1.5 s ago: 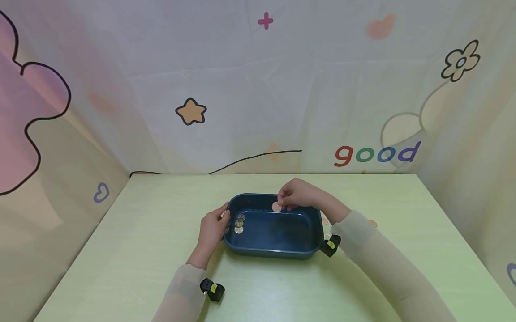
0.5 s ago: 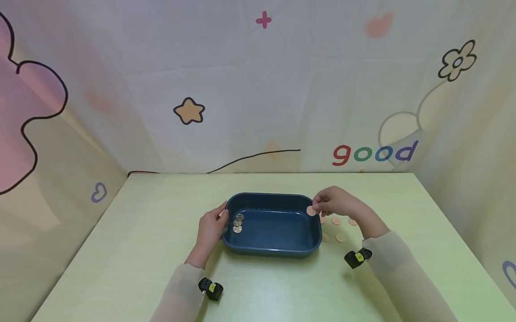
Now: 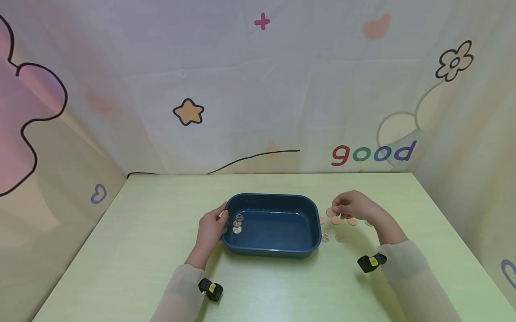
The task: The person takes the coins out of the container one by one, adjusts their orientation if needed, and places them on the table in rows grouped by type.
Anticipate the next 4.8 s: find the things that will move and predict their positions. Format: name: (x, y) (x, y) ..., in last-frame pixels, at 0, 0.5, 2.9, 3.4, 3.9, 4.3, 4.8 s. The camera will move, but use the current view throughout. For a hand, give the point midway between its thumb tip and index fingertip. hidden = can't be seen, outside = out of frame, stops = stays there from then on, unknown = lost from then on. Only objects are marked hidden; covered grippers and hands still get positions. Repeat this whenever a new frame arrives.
copper coin: (331, 213) (347, 216) hidden hidden (386, 221) stops
right hand: (331, 208) (346, 212) unknown

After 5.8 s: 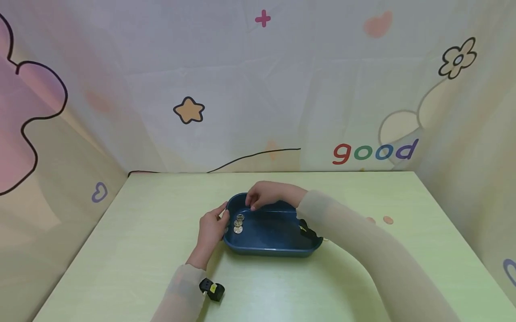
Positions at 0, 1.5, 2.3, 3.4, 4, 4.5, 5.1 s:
gold coin: (240, 217) (239, 220) (242, 219) (273, 212) (306, 216) (329, 223) (351, 232)
right hand: (253, 204) (245, 216) (248, 212) (276, 205) (307, 209) (328, 217) (350, 225)

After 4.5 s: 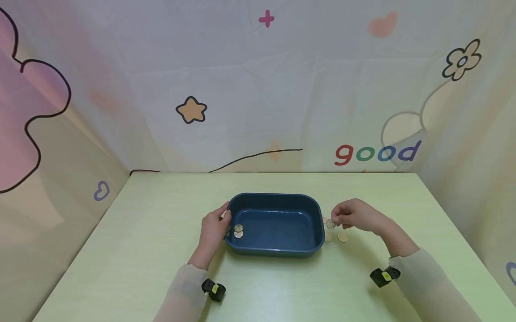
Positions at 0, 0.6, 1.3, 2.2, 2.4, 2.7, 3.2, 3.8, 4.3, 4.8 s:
gold coin: (331, 224) (353, 233) (360, 237) stops
right hand: (330, 218) (352, 227) (359, 230) (359, 230) (360, 228) (358, 216) (334, 200) (291, 189) (261, 202) (250, 212)

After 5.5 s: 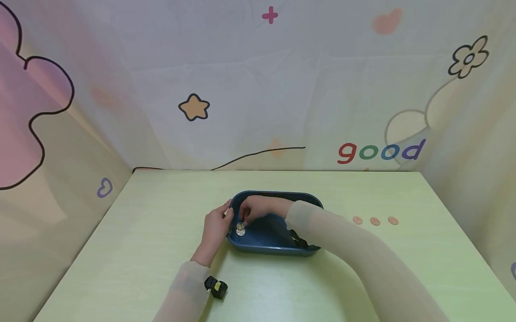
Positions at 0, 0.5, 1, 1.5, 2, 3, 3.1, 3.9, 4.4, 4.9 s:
gold coin: (240, 226) (240, 226) (241, 224) (244, 216) (261, 205) (310, 211) (314, 213) (345, 222) (357, 228) (370, 233)
right hand: (247, 218) (245, 221) (246, 219) (250, 210) (265, 199) (312, 205) (314, 207) (343, 216) (355, 220) (368, 225)

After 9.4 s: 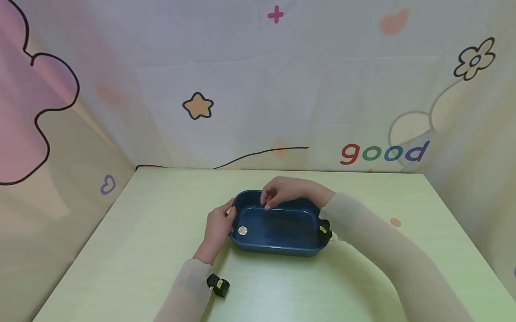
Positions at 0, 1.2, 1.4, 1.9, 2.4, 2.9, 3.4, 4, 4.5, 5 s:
gold coin: (243, 231) (243, 231) (242, 230) (242, 230) (247, 229) (248, 215) (264, 204) (299, 205) (329, 206) (357, 215)
right hand: (267, 204) (248, 221) (246, 223) (246, 224) (250, 221) (252, 207) (268, 198) (302, 200) (328, 201) (353, 209)

